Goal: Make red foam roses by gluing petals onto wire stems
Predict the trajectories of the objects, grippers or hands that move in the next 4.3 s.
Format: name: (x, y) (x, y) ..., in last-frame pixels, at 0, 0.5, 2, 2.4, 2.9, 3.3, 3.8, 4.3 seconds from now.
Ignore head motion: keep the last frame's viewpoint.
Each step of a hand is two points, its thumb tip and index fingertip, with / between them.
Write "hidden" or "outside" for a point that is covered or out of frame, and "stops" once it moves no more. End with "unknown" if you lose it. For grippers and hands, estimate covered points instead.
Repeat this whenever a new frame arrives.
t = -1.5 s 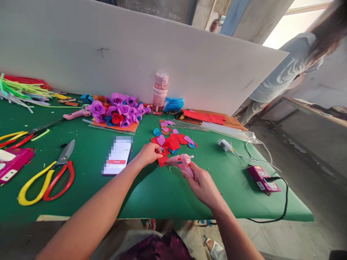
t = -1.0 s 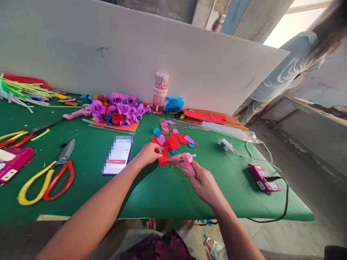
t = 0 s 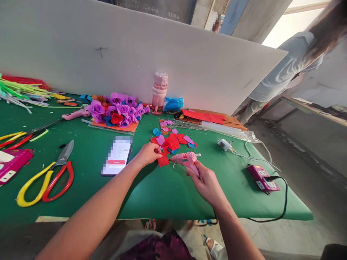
pink hot glue gun: (189, 160) (188, 161) (226, 164) stops
red foam rose on wire stem: hidden hidden (161, 127) (162, 126) (159, 131) (162, 137) (164, 137) (161, 135)
red foam petal: (163, 159) (163, 159) (167, 144) (172, 138) (177, 132) (178, 132) (177, 131) hidden
left hand: (161, 156)/(160, 157) (161, 156)/(160, 157) (157, 133)/(159, 139) (160, 134)/(160, 135) (162, 137)/(161, 136) (162, 139)/(163, 138) (166, 141)/(166, 139) (166, 139)/(165, 141)
right hand: (188, 168)/(188, 172) (188, 169)/(188, 176) (168, 141)/(166, 145) (176, 136)/(175, 140) (182, 133)/(179, 139) (183, 132)/(179, 137) (181, 132)/(174, 135) unknown

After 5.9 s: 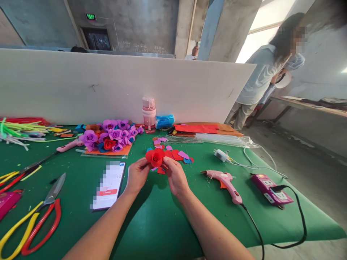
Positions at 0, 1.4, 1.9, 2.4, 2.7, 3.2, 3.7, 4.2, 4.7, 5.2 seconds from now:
right hand: (164, 158)/(159, 160) (165, 156)/(160, 155) (160, 161)/(159, 156) (159, 163)/(157, 160) (159, 163)/(157, 158) (158, 163)/(158, 158) (158, 161)/(161, 156) (156, 164)/(160, 159) stops

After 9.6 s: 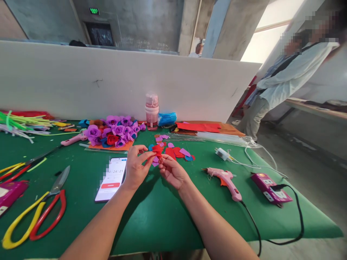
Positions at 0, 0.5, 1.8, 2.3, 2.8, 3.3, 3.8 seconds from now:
left hand: (153, 157)/(155, 153) (152, 156)/(155, 154) (159, 156)/(160, 152) (160, 158)/(159, 153) stops

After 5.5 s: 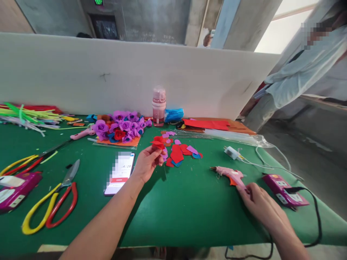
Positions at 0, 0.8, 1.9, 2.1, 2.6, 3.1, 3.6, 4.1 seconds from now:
pink hot glue gun: (234, 176) (188, 147) (179, 145) stops
red foam rose on wire stem: (158, 143) (154, 143) (148, 138) stops
left hand: (163, 149)/(162, 150) (159, 149)/(158, 149) (153, 145)/(151, 145) (153, 145)/(152, 145) stops
right hand: (239, 185)/(245, 192) (189, 159)/(188, 159) (176, 154)/(173, 150) (176, 155)/(172, 148) stops

